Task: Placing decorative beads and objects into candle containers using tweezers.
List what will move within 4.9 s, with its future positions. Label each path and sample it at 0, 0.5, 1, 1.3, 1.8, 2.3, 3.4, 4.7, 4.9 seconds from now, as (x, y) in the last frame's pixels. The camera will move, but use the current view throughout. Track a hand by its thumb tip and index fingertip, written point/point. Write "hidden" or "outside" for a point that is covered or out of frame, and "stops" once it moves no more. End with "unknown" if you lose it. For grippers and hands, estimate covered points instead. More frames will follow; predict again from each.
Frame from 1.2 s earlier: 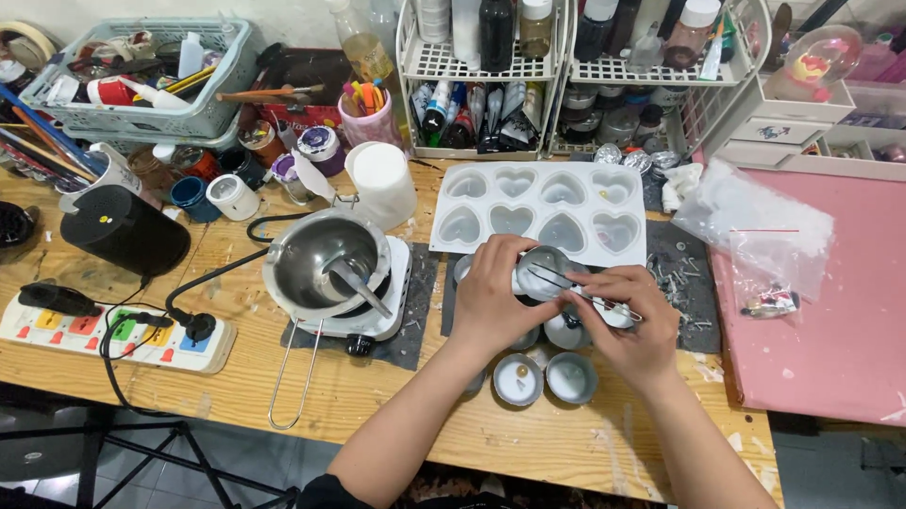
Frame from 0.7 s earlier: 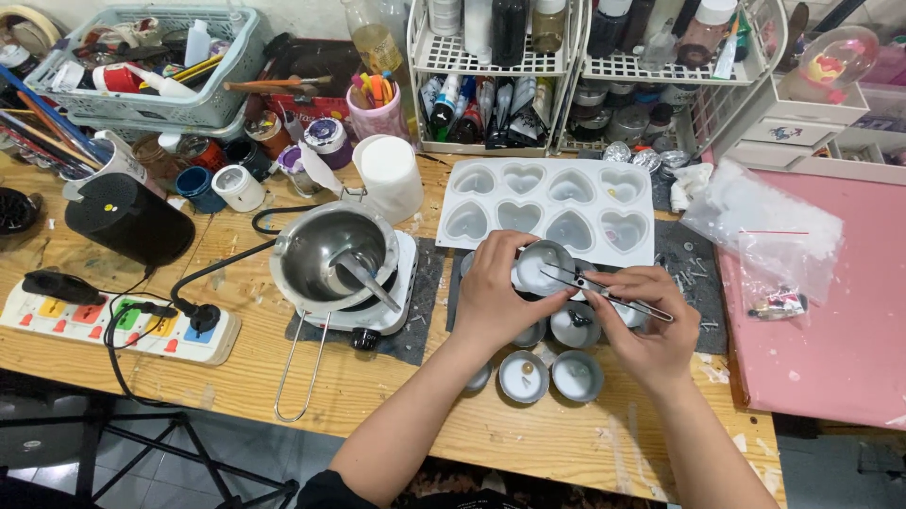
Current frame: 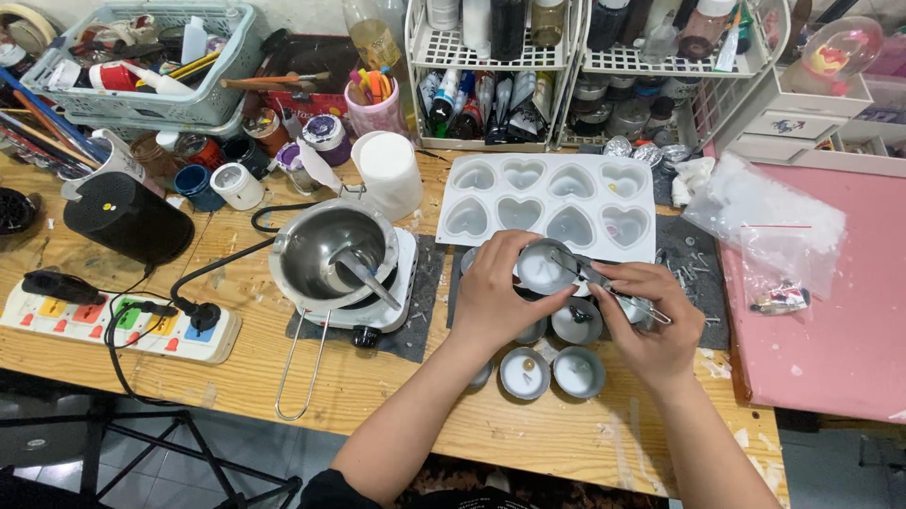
metal tweezers: (612, 286) (610, 290) (650, 288) (640, 289) (641, 290) (644, 290) (616, 315) (598, 315) (598, 314)
candle tin with pale decoration: (546, 267) (546, 267) (482, 289) (478, 310) (487, 316) hidden hidden hidden hidden
candle tin with black bow: (528, 327) (528, 327) (528, 327) (528, 327) (528, 327) (532, 323) (558, 294) stops
left hand: (567, 290)/(539, 241) (568, 289)/(540, 238) (506, 307)/(474, 256) (499, 328)/(465, 284) (521, 337)/(497, 289) (543, 347)/(508, 301) (568, 319)/(549, 263) (567, 314)/(544, 258) (566, 312)/(541, 257)
right hand: (595, 289)/(616, 285) (594, 291)/(616, 287) (624, 291)/(660, 286) (618, 292)/(650, 288) (620, 294)/(650, 289) (622, 296)/(652, 290) (599, 320)/(620, 317) (584, 311)/(598, 310) (581, 311)/(596, 308)

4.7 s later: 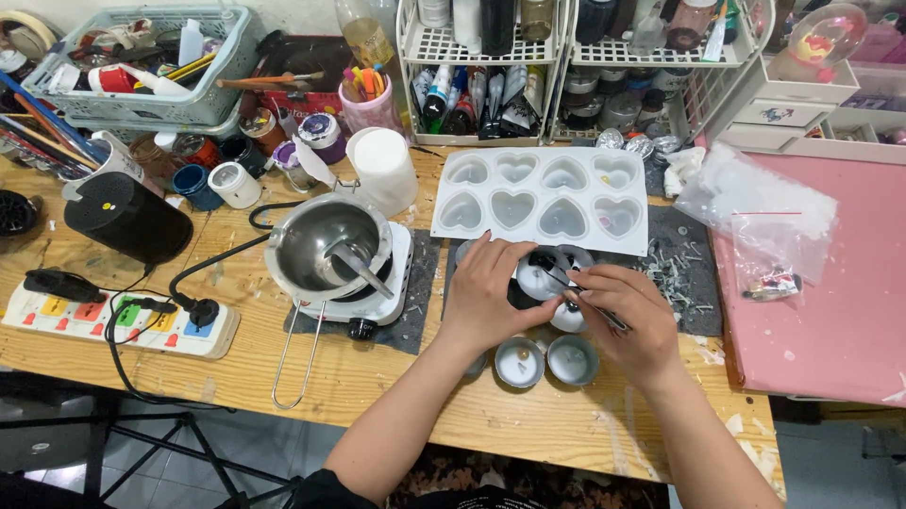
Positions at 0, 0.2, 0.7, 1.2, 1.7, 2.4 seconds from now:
metal tweezers: (586, 298) (586, 298) (586, 296) (594, 287) (591, 287) (604, 282)
right hand: (573, 296)/(586, 293) (571, 296)/(584, 292) (570, 297)/(586, 293) (580, 290)/(594, 280) (577, 292)/(590, 283) (589, 285)/(604, 279)

